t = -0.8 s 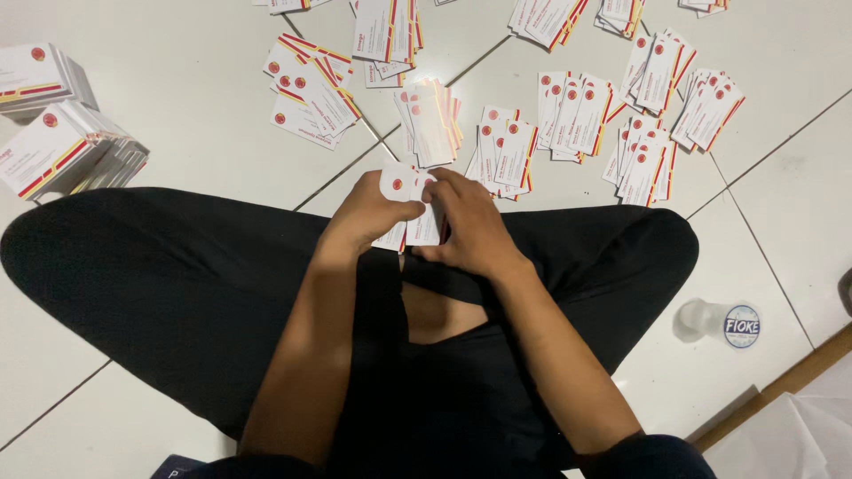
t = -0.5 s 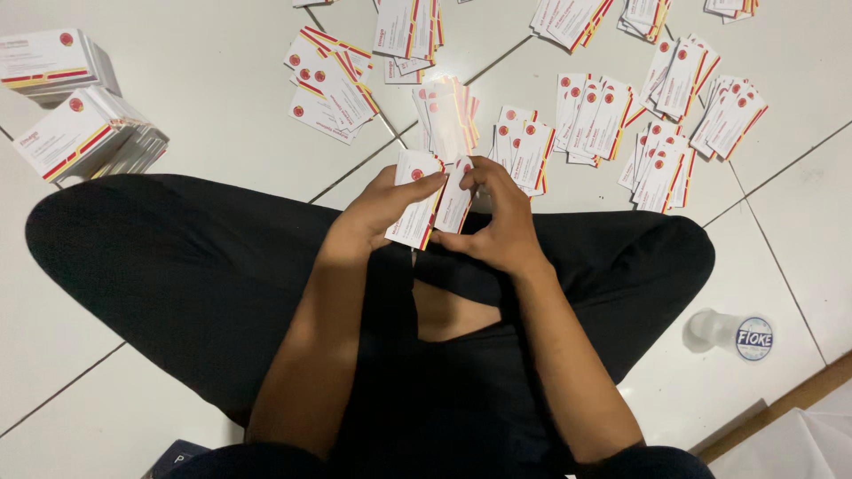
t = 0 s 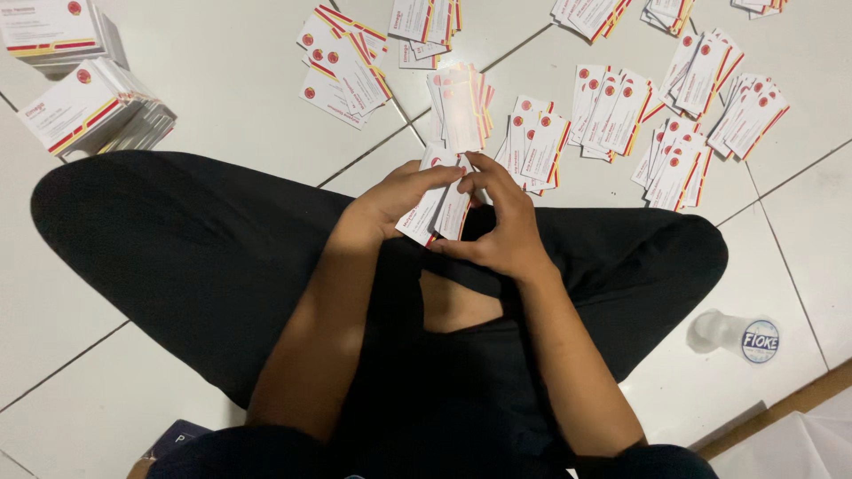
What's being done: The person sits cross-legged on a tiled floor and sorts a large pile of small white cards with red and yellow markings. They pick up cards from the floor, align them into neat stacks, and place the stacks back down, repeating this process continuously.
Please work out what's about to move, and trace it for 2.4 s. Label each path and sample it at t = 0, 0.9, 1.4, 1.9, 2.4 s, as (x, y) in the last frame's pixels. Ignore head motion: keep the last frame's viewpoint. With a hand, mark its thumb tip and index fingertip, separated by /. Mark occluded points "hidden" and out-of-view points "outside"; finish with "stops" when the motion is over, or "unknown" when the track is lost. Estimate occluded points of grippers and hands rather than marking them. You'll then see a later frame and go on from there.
stack of white cards with red and yellow markings: (434, 198) (458, 205) (461, 201) (454, 186) (453, 182)
left hand: (470, 167)/(470, 176) (488, 211)/(483, 200) (492, 218)/(485, 204) (497, 170)/(471, 174) (488, 162)/(467, 161)
right hand: (430, 244)/(466, 191) (459, 231)/(500, 183) (468, 218)/(507, 173) (462, 223)/(491, 170) (460, 226)/(485, 175)

